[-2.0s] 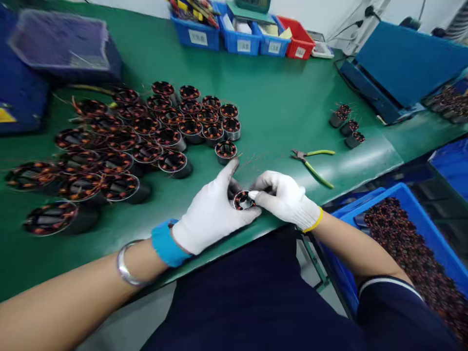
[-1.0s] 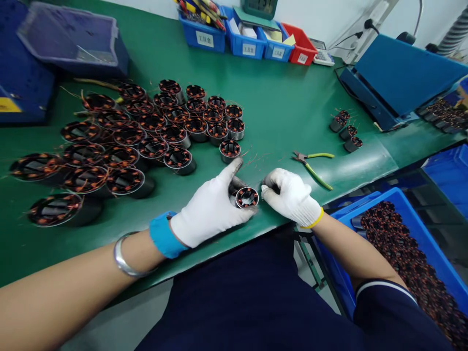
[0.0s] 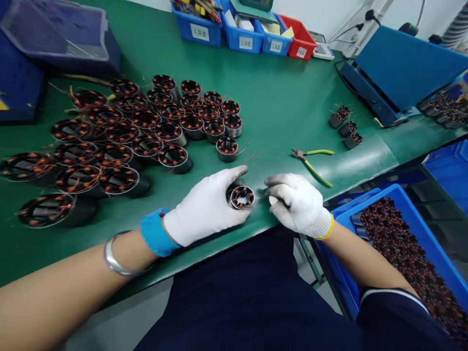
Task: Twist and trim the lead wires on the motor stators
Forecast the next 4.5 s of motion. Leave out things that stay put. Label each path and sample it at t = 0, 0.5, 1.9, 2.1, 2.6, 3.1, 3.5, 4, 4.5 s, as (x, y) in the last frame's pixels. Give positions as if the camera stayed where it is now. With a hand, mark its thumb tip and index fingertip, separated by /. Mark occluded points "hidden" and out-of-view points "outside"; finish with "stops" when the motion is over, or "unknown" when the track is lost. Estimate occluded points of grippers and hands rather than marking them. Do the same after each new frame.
copper-wound motor stator: (241, 198) (231, 194) (236, 196) (236, 197) (235, 195) (237, 196) (238, 196) (241, 196) (239, 202)
left hand: (248, 205)/(245, 166) (240, 198)/(243, 181) (241, 198)/(243, 193) (240, 197)/(245, 192) (237, 201)/(241, 190) (245, 198)/(244, 192) (244, 196)/(243, 195) (241, 198)/(244, 193) (241, 198)/(244, 199)
right hand: (271, 204)/(265, 193) (268, 194)/(264, 191) (258, 193)/(257, 200) (265, 189)/(267, 199) (251, 199)/(253, 195) (266, 202)/(271, 197) (262, 181)/(264, 180) (250, 192)/(262, 202) (280, 198)/(284, 207)

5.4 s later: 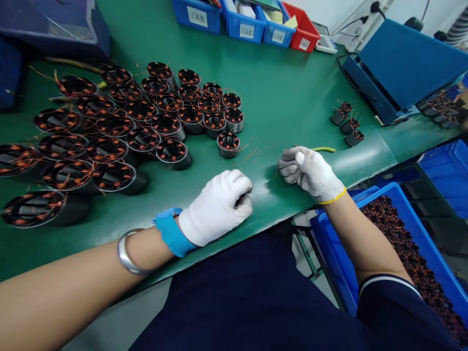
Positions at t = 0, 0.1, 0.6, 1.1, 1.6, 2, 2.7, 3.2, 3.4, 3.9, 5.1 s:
copper-wound motor stator: (241, 199) (241, 199) (240, 197) (257, 199) (259, 228) (269, 229) (261, 211) (254, 213) (242, 200) (234, 192) (224, 178)
left hand: (243, 197)/(247, 199) (244, 195)/(248, 199) (245, 213)/(248, 186) (261, 212)/(260, 188) (263, 208)/(261, 220) (254, 253)/(255, 260) (262, 196)/(253, 192) (256, 216)/(266, 204) (250, 204)/(252, 188) (243, 201)/(238, 182) (239, 180)/(236, 182)
right hand: (293, 160)/(290, 160) (279, 193)/(268, 175) (242, 202)/(251, 207) (274, 212)/(273, 220) (282, 238)/(284, 246) (293, 219)/(285, 231) (279, 225)/(280, 235) (274, 208)/(274, 224) (312, 226)/(285, 165) (303, 185)/(298, 180) (313, 165)/(322, 139)

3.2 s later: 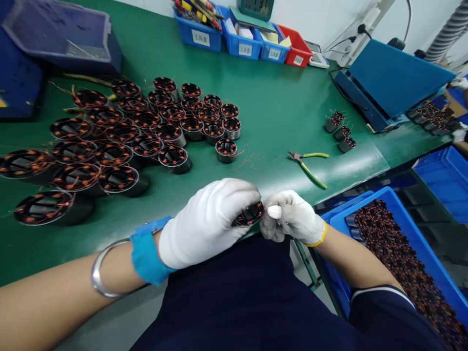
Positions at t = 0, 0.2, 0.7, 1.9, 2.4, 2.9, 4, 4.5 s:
copper-wound motor stator: (249, 213) (237, 201) (231, 194) (221, 181) (221, 180) (221, 181) (250, 206) (272, 185)
green-handled wire cutters: (305, 163) (305, 163) (305, 163) (311, 155) (263, 209) (259, 206) (284, 176) (284, 176)
left hand: (250, 216)/(260, 204) (245, 204)/(247, 189) (239, 202)/(234, 184) (235, 182)/(233, 185) (235, 181)/(236, 181) (235, 181)/(238, 181) (256, 212)/(257, 195) (235, 197)/(218, 208)
right hand: (267, 207)/(268, 224) (299, 222)/(277, 167) (296, 187)/(292, 183) (307, 169)/(315, 144) (264, 226)/(249, 209) (254, 227)/(248, 211) (255, 210)/(252, 181) (269, 188)/(269, 168)

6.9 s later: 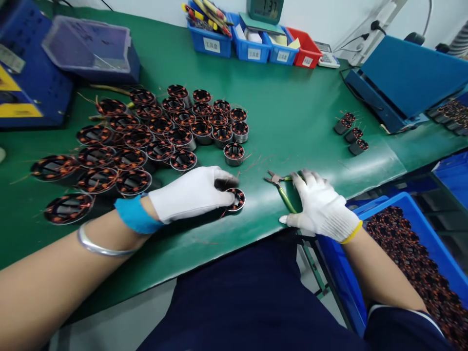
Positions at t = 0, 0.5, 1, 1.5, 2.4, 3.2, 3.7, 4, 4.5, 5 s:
copper-wound motor stator: (234, 201) (233, 200) (233, 200) (233, 200) (233, 200) (233, 200) (233, 200) (233, 200) (233, 200) (319, 148)
green-handled wire cutters: (285, 187) (284, 187) (284, 188) (276, 187) (260, 175) (258, 170) (253, 170) (255, 168) (286, 182) (292, 180)
left hand: (239, 196)/(240, 179) (238, 180)/(238, 157) (243, 191)/(245, 163) (244, 191)/(245, 164) (239, 177)/(243, 159) (237, 177)/(242, 158) (236, 180)/(243, 158) (237, 180)/(243, 158) (215, 165)/(213, 141) (234, 172)/(237, 148)
right hand: (283, 217)/(293, 171) (296, 201)/(293, 179) (294, 200)/(283, 172) (288, 197)/(276, 176) (277, 182)/(266, 162) (272, 178)/(265, 159) (268, 177)/(260, 160) (269, 172)/(261, 158) (278, 197)/(284, 166) (296, 161)/(300, 157)

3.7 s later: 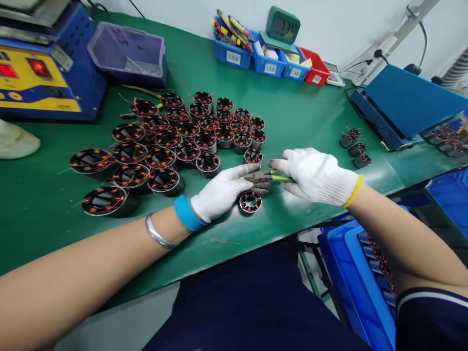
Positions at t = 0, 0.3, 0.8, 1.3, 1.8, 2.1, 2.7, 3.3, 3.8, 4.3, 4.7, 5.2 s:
copper-wound motor stator: (250, 203) (250, 203) (250, 203) (330, 161) (358, 164) stops
copper-wound motor stator: (253, 157) (253, 157) (253, 157) (256, 159) (248, 188) (249, 187) (251, 187) (253, 191) (252, 192) (249, 192) (249, 196) (249, 199)
green-handled wire cutters: (273, 176) (276, 175) (303, 190) (312, 189) stops
left hand: (257, 185)/(261, 164) (258, 185)/(261, 165) (241, 170)/(239, 147) (251, 176)/(255, 155) (257, 200)/(245, 157) (259, 199)/(252, 161) (266, 192)/(249, 182) (261, 198)/(254, 175) (262, 201)/(255, 182) (259, 200)/(251, 187) (262, 204)/(264, 183) (256, 200)/(259, 199)
right hand: (284, 183)/(276, 168) (286, 179)/(277, 166) (291, 203)/(297, 174) (309, 171)/(312, 166) (289, 214)/(288, 200) (266, 203)/(270, 192) (267, 184)/(272, 195) (261, 188)/(268, 190) (270, 193)/(268, 195) (256, 212)/(263, 177) (262, 198)/(257, 195) (278, 204)/(277, 210)

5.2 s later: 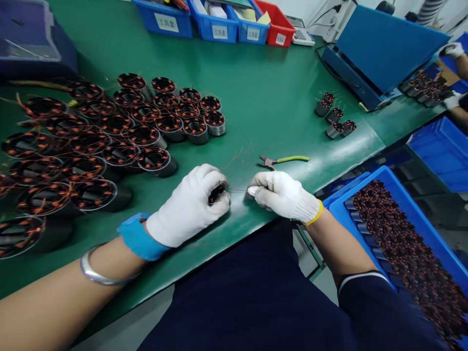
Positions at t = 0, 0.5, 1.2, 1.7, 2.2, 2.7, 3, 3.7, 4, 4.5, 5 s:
copper-wound motor stator: (216, 193) (222, 193) (224, 201) (234, 212) (238, 219) (231, 220) (230, 204) (221, 213) (222, 193) (220, 201) (220, 204)
left hand: (226, 192)/(228, 191) (226, 191)/(228, 190) (225, 189)/(230, 190) (220, 198)/(218, 204) unknown
right hand: (250, 191)/(251, 198) (228, 199)/(235, 195) (239, 201)/(242, 204) (257, 211)/(262, 216) (259, 213)/(263, 219) (249, 215)/(256, 221) (248, 201)/(247, 199) (250, 207)/(240, 177) (252, 203)/(239, 196) (246, 213)/(236, 208) (234, 221)/(236, 203)

